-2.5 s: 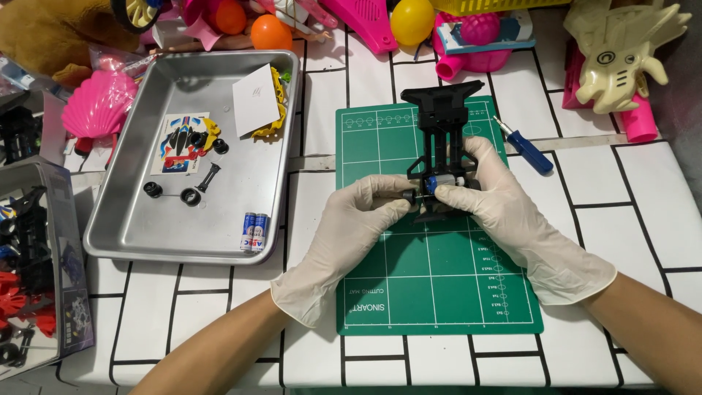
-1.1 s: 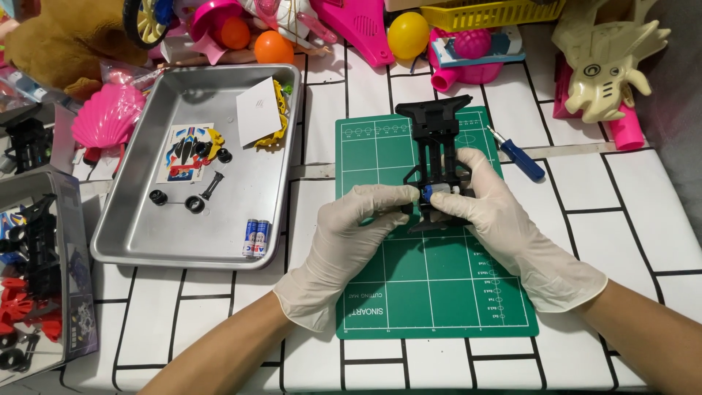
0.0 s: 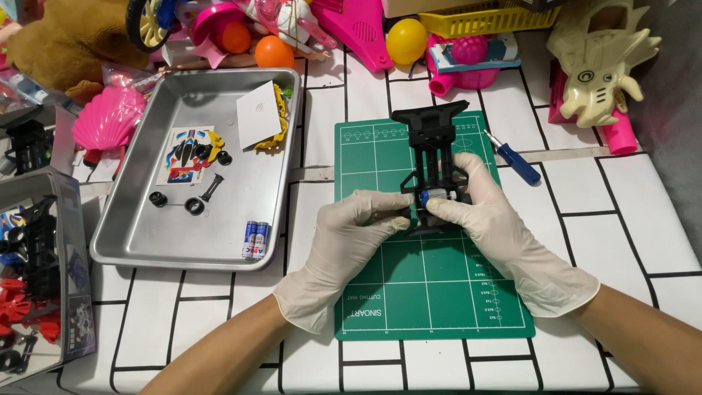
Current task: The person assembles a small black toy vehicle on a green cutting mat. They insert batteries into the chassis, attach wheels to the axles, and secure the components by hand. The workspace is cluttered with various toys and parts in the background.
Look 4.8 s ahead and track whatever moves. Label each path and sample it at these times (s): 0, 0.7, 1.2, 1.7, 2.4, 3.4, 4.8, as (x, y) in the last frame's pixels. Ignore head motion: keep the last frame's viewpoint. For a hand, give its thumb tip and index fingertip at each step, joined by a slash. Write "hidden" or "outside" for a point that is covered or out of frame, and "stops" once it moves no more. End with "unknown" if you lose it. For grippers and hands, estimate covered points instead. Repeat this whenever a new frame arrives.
black toy car chassis with motor: (433, 168) (434, 168) (434, 171) (430, 174) (431, 175) (431, 173) (446, 158)
left hand: (413, 219)/(409, 195) (413, 222)/(404, 199) (412, 222)/(408, 198) (409, 221)/(415, 209) (413, 224)/(413, 206) (415, 226)/(408, 204) (266, 127)/(269, 123)

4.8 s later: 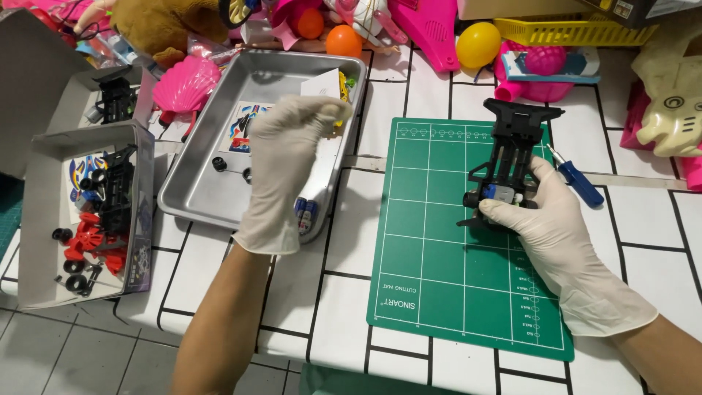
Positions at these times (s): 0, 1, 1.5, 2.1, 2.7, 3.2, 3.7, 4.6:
black toy car chassis with motor: (508, 165) (507, 164) (509, 164) (513, 164) (504, 171) (502, 173) (501, 174) (498, 178)
black rubber tire: hidden (265, 122) (269, 104) (352, 146) (449, 195) (463, 206) (463, 209) (462, 214)
left hand: (340, 108)/(343, 104) (265, 134)/(264, 106) (266, 111)/(269, 67) (386, 143)/(393, 122) (448, 210)/(458, 186) (453, 217)/(459, 192) (456, 225)/(458, 198) (461, 234)/(460, 206)
right hand: (480, 205)/(498, 158) (480, 203)/(498, 156) (481, 204)/(500, 164) (479, 204)/(501, 162) (473, 212)/(501, 164) (470, 212)/(499, 165) (470, 217)/(496, 163) (467, 222)/(488, 176)

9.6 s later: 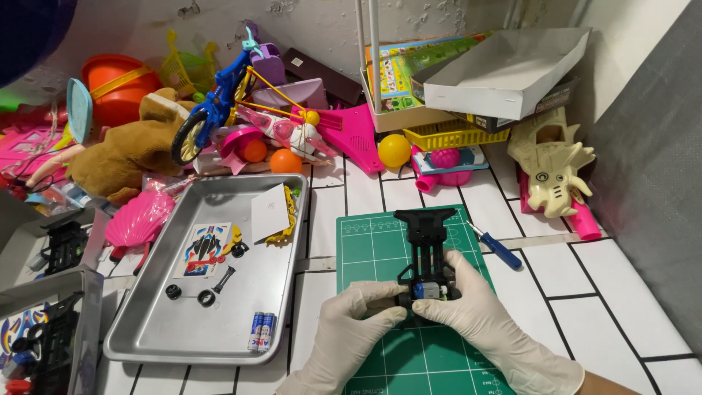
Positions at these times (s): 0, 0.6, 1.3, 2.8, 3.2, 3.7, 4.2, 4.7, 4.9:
left hand: (404, 315)/(400, 287) (401, 312)/(396, 284) (405, 310)/(395, 289) (410, 310)/(400, 291) (412, 315)/(402, 297) stops
right hand: (411, 303)/(421, 255) (412, 300)/(421, 254) (405, 308)/(418, 263) (407, 309)/(421, 261) (407, 314)/(419, 265) stops

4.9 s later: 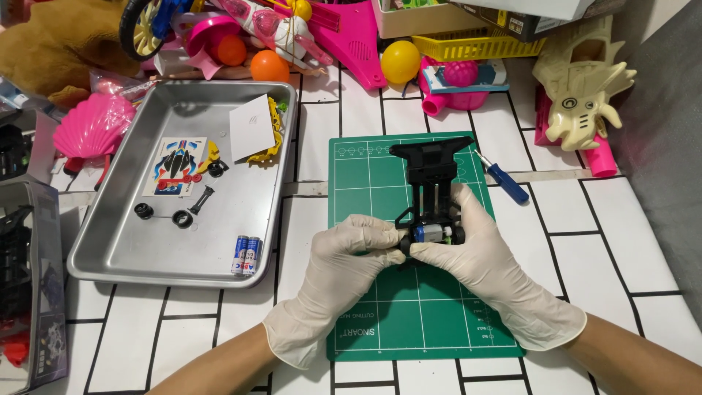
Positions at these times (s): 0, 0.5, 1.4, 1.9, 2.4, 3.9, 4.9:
black toy car chassis with motor: (431, 201) (430, 192) (419, 194) (420, 193) (420, 193) (408, 231) (415, 242)
black rubber tire: (405, 245) (403, 227) (391, 228) (390, 226) (391, 226) (388, 258) (395, 272)
left hand: (409, 251)/(403, 232) (408, 240)/(398, 214) (395, 234)/(396, 219) (390, 236)/(390, 218) (391, 233)/(389, 217) (381, 231)/(386, 217) (391, 247)/(399, 233)
right hand: (406, 247)/(423, 196) (409, 238)/(423, 192) (426, 211)/(410, 188) (419, 214)/(407, 193) (419, 216)/(408, 191) (423, 212)/(420, 193) (414, 213)/(401, 195)

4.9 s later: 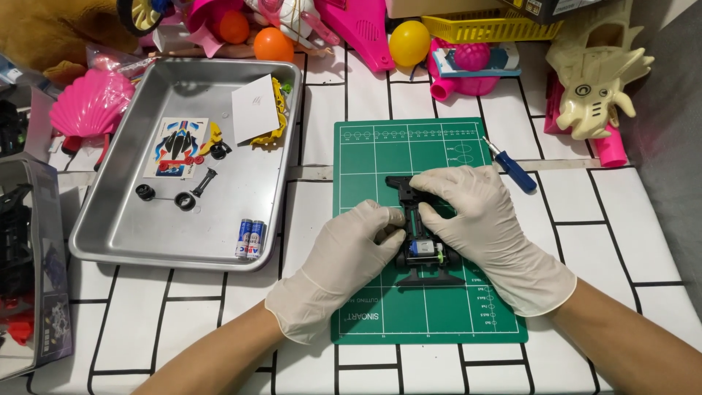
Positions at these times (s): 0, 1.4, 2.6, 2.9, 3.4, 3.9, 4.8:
thin metal axle: (165, 199) hidden hidden hidden (159, 198) (161, 191) (429, 221)
left hand: (398, 234)/(405, 220) (244, 129)/(241, 121) (160, 202)/(174, 184) (133, 187)/(172, 185) (160, 204)/(168, 176) (162, 174)/(172, 176) (424, 216)/(417, 212)
right hand: (421, 200)/(409, 181) (462, 179)/(445, 164) (460, 176)/(444, 162) (459, 177)/(445, 163) (460, 179)/(446, 162) (457, 178)/(445, 163) (424, 217)/(432, 193)

